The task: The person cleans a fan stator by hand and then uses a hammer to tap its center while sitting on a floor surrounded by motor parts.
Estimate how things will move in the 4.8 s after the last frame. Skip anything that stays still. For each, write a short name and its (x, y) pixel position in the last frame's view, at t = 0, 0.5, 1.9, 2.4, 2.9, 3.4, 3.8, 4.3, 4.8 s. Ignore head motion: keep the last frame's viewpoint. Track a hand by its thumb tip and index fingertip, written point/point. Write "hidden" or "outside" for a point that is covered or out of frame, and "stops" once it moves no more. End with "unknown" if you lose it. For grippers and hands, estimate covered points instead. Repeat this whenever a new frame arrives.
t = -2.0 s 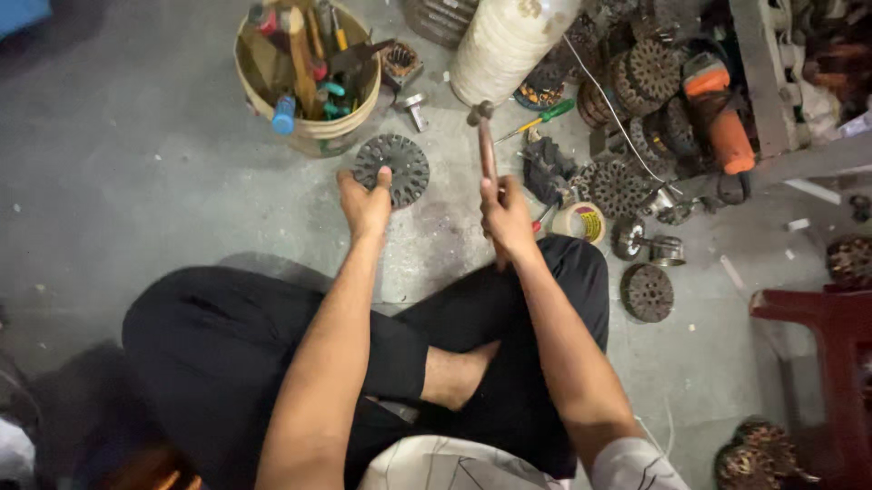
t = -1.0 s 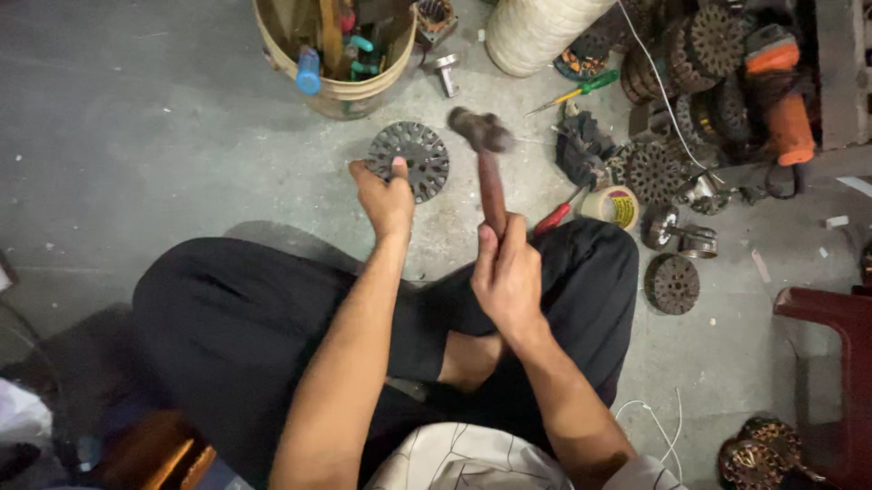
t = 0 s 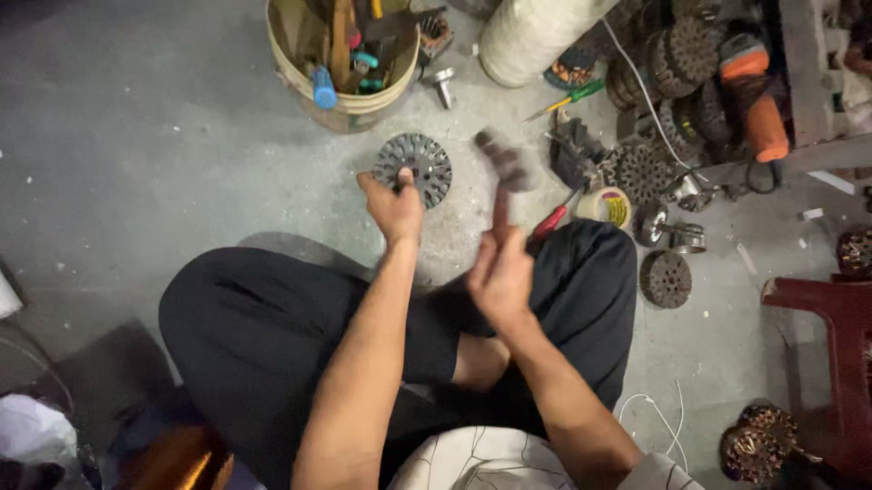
ball-peen hammer with wooden handle: (503, 204) (472, 198) (484, 191) (463, 196) (518, 190) (477, 189) (485, 156) (492, 163) (479, 207)
dark gray slotted fan stator: (413, 171) (410, 162) (412, 175) (414, 175) (417, 171) (416, 170) (416, 186) stops
left hand: (405, 169)/(371, 167) (402, 161)/(376, 159) (399, 167)/(386, 153) (404, 163)/(388, 147) (404, 166)/(386, 151) (403, 159)/(388, 145) (403, 176)/(395, 152) (414, 183)/(406, 144) (411, 178)/(393, 170)
right hand: (482, 234)/(496, 235) (469, 229)/(481, 235) (481, 234)/(493, 237) (476, 220)/(494, 218) (483, 222)/(496, 226) (468, 223)/(482, 229) (451, 181)/(471, 188) (454, 191)/(471, 189) (435, 229)/(450, 222)

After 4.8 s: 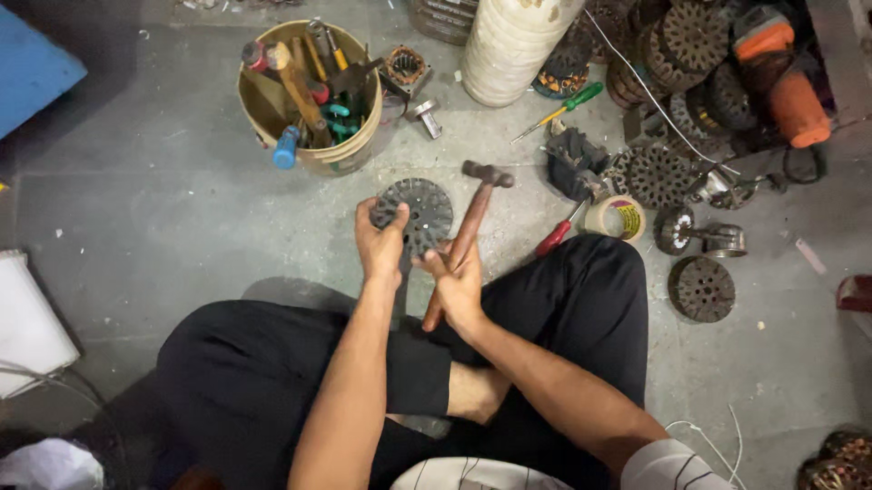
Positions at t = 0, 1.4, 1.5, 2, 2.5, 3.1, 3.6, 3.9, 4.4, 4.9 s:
ball-peen hammer with wooden handle: (469, 229) (483, 213) (534, 196) (470, 213) (460, 231) (485, 169) (498, 191) stops
dark gray slotted fan stator: (413, 218) (407, 210) (407, 208) (410, 208) (408, 213) (426, 187) (417, 221) (468, 252) (648, 311) (809, 308)
left hand: (403, 207)/(386, 201) (399, 190)/(384, 180) (400, 197)/(385, 187) (399, 187)/(385, 179) (399, 196)/(383, 186) (410, 200)/(399, 169) (394, 206)/(440, 190) (440, 254)/(463, 241) (606, 302)/(595, 265) (549, 312)/(544, 235)
right hand: (430, 254)/(445, 246) (479, 244)/(491, 242) (493, 251)/(503, 250) (473, 247)/(489, 245) (463, 258)/(479, 261) (488, 191)/(505, 182) (483, 254)/(497, 174) (464, 332)/(491, 208) (615, 363)/(703, 285) (732, 323)/(816, 287)

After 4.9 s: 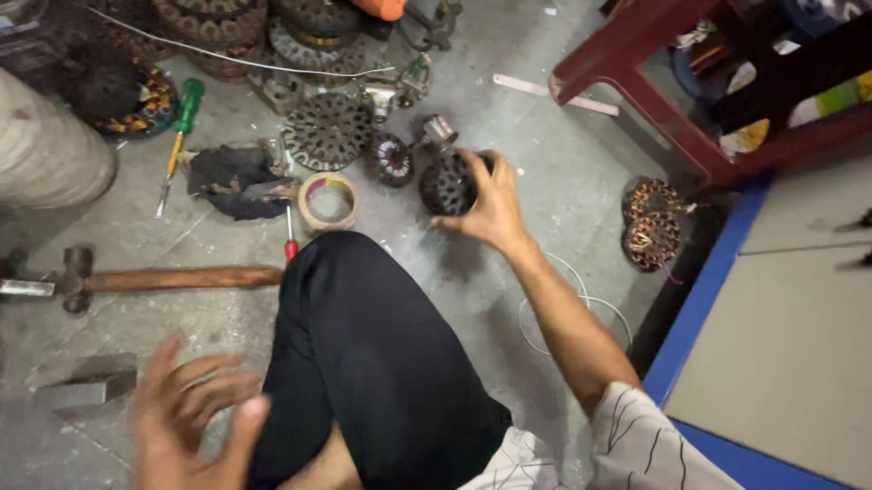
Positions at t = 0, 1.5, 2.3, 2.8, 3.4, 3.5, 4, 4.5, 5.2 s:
dark gray slotted fan stator: (452, 186) (432, 182) (424, 193) (416, 210) stops
dusty brownish slotted fan stator: (328, 131) (328, 131) (328, 131) (314, 116) (190, 228) (134, 381) outside (74, 457) (56, 399)
dark cleaning rag: (237, 181) (237, 181) (237, 181) (237, 181) (237, 181) (237, 181) (200, 188) (22, 368) (54, 433)
left hand: (252, 407)/(168, 346) (118, 480)/(52, 468) (129, 465)/(78, 445) (119, 466)/(73, 443) (40, 474)/(60, 390) outside/(15, 392) outside outside outside/(14, 411)
right hand: (433, 225)/(456, 148) (433, 219)/(426, 142) (391, 194)/(406, 147) (301, 149)/(303, 58) (204, 311)/(123, 198) (163, 436)/(36, 355) (138, 205)/(144, 177) (8, 444)/outside (28, 473)/(22, 464)

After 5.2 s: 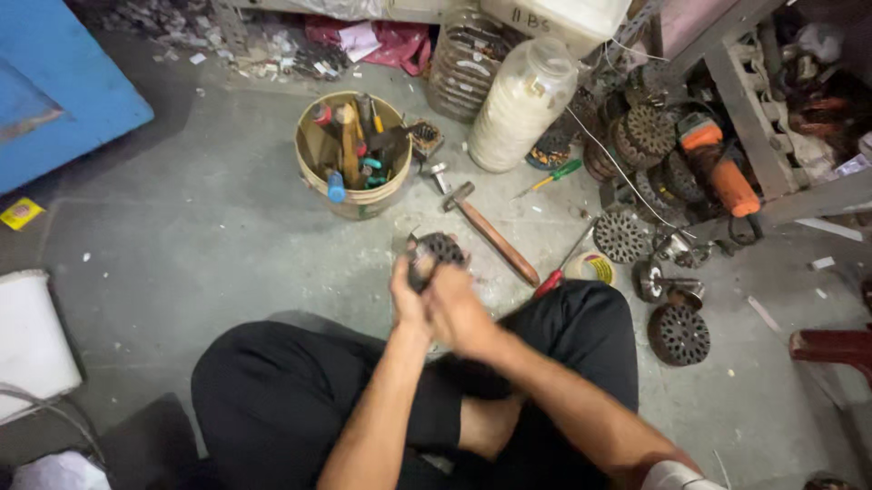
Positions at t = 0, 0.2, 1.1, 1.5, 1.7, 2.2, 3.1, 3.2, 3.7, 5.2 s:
ball-peen hammer with wooden handle: (490, 233) (490, 233) (490, 233) (490, 233) (490, 233) (490, 233) (490, 233) (490, 233) (465, 238) (447, 278)
dusty brownish slotted fan stator: (436, 259) (438, 266) (431, 281) (429, 266) (414, 260) (420, 264) (397, 271) (397, 271) (401, 268) (405, 267)
dark cleaning rag: (425, 269) (430, 267) (450, 255) (463, 275) (542, 221) (549, 220) stops
left hand: (413, 252)/(442, 245) (408, 250)/(444, 243) (398, 240)/(432, 228) (386, 244)/(420, 215) (385, 241)/(404, 208) (418, 261)/(383, 234) (390, 262)/(367, 249) (388, 262)/(364, 257) (390, 266)/(372, 260) (394, 273)/(374, 273)
right hand: (437, 270)/(438, 265) (427, 299)/(430, 289) (441, 279)/(444, 267) (479, 277)/(483, 274) (538, 208)/(554, 202) (445, 261)/(446, 250) (407, 259)/(423, 248) (407, 258)/(420, 248) (466, 264)/(489, 239) (456, 308)/(467, 311)

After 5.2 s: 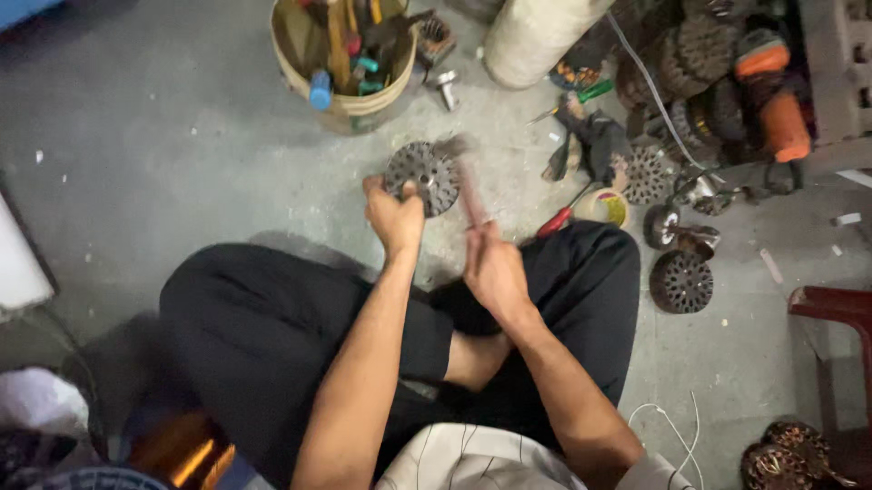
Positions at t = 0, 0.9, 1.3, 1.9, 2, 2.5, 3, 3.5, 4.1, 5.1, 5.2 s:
ball-peen hammer with wooden handle: (471, 197) (449, 183) (453, 186) (441, 199) (449, 186) (471, 187) (440, 166) (432, 167) (442, 166) (428, 168) (438, 158)
right hand: (475, 231)/(485, 234) (473, 224)/(480, 215) (466, 233)/(476, 225) (468, 227)/(475, 213) (473, 227)/(480, 213) (475, 229)/(477, 232) (456, 216)/(463, 213) (455, 213)/(467, 208) (464, 211)/(469, 206) (463, 205)/(472, 193) (469, 203)/(477, 195)

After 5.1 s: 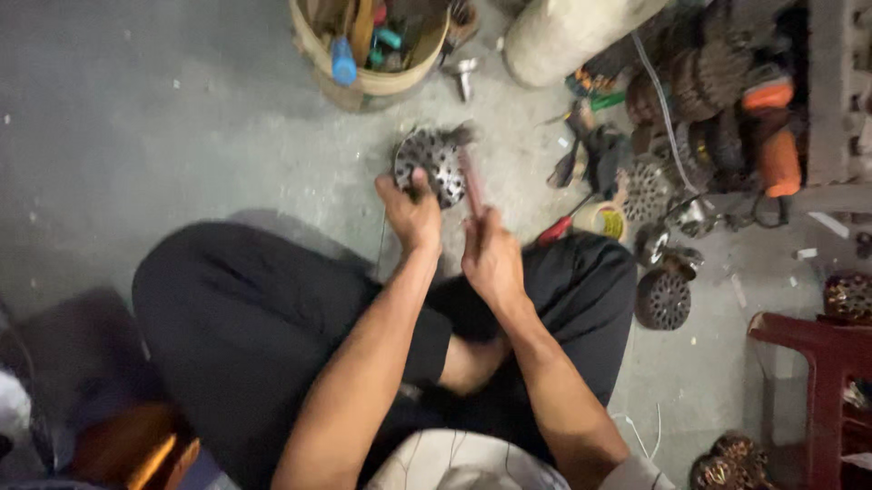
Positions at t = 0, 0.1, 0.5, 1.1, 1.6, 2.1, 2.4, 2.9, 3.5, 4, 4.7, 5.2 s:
ball-peen hammer with wooden handle: (471, 181) (483, 172) (519, 190) (489, 196) (476, 202) (457, 184) (453, 186) (487, 187) (504, 206) (484, 185) (458, 193) (495, 190)
left hand: (420, 169)/(396, 176) (418, 166)/(394, 172) (422, 173)/(395, 179) (417, 172)/(415, 186) (417, 174)/(410, 175) (414, 170)/(405, 172) (411, 168)/(395, 167) (415, 172)/(399, 174) (420, 182)/(404, 179) (421, 176)/(403, 183) (423, 176)/(403, 178) (426, 174)/(425, 187)
right hand: (478, 216)/(490, 204) (484, 214)/(494, 207) (486, 227)/(496, 213) (481, 236)/(488, 225) (481, 248)/(487, 222) (467, 227)/(478, 204) (465, 226)/(476, 202) (467, 238)/(481, 213) (493, 243)/(495, 230) (474, 232)/(485, 208) (470, 231)/(485, 204) (486, 238)/(496, 217)

